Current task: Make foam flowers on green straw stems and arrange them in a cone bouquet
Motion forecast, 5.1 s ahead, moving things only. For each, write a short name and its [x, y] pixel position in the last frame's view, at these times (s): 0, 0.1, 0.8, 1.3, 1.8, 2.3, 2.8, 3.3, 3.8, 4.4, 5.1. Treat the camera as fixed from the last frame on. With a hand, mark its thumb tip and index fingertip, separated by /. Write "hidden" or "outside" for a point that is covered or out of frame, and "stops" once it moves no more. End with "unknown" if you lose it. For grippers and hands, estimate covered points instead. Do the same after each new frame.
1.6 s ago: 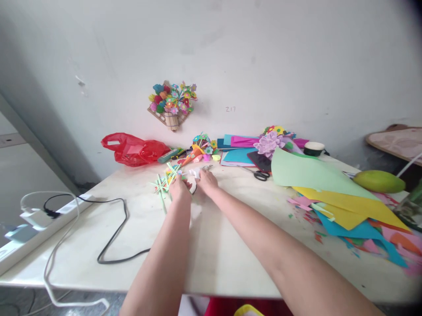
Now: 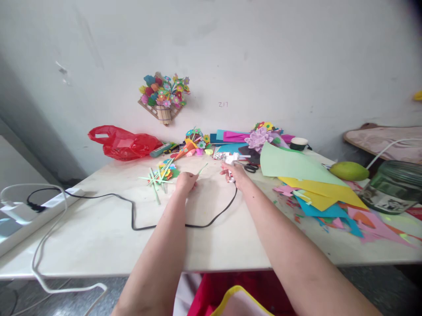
right hand: [221, 162]/[222, 165] [220, 163]/[222, 167] [219, 168]/[222, 174] [220, 167]/[224, 173] [219, 168]/[224, 173] [219, 168]/[224, 173] [218, 168]/[224, 173] [216, 171]/[222, 175] [218, 168]/[223, 174] [217, 167]/[222, 172] [214, 170]/[222, 175]

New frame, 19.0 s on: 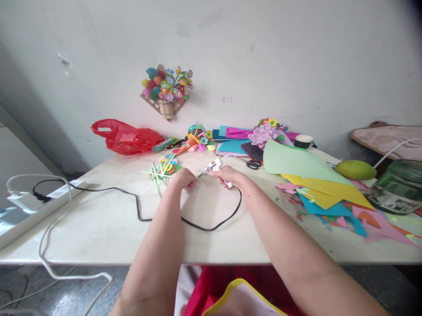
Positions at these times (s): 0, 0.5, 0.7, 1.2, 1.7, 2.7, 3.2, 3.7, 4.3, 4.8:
left hand: [194, 181]/[197, 181] [193, 181]/[196, 182] [193, 182]/[196, 182] [193, 182]/[196, 182] [193, 181]/[196, 182] [191, 183]/[194, 184] [193, 185]/[195, 184] [192, 171]/[193, 177] [199, 174]/[196, 168] [199, 173]/[197, 167]
right hand: [208, 173]/[219, 179] [208, 171]/[219, 177] [208, 170]/[219, 175] [209, 169]/[219, 175] [207, 171]/[218, 177] [213, 166]/[220, 173] [212, 169]/[220, 176] stops

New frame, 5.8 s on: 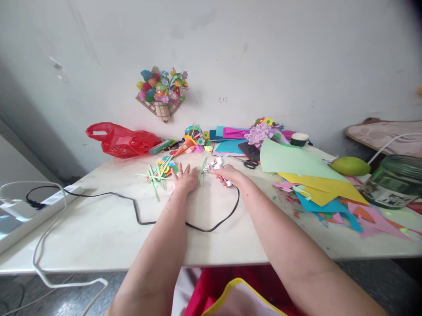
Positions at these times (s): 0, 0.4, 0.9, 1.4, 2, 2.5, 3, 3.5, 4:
light green straw: [202, 171] [203, 172] [203, 167] [203, 165] [203, 173] [205, 175] [207, 170] [204, 167] [191, 157]
left hand: [197, 174]/[196, 168] [199, 175]/[203, 175] [203, 176]/[205, 174] [208, 176]/[207, 175] [202, 174]/[201, 174] [203, 174]/[200, 171] [208, 174]/[201, 178] [200, 178]/[196, 179] [188, 165]/[188, 167]
right hand: [211, 171]/[217, 176] [211, 171]/[217, 176] [211, 171]/[217, 176] [214, 168]/[218, 173] [214, 166]/[218, 171] [214, 167]/[218, 172] [215, 164]/[219, 169] [219, 165]/[222, 168] [218, 172]/[219, 166]

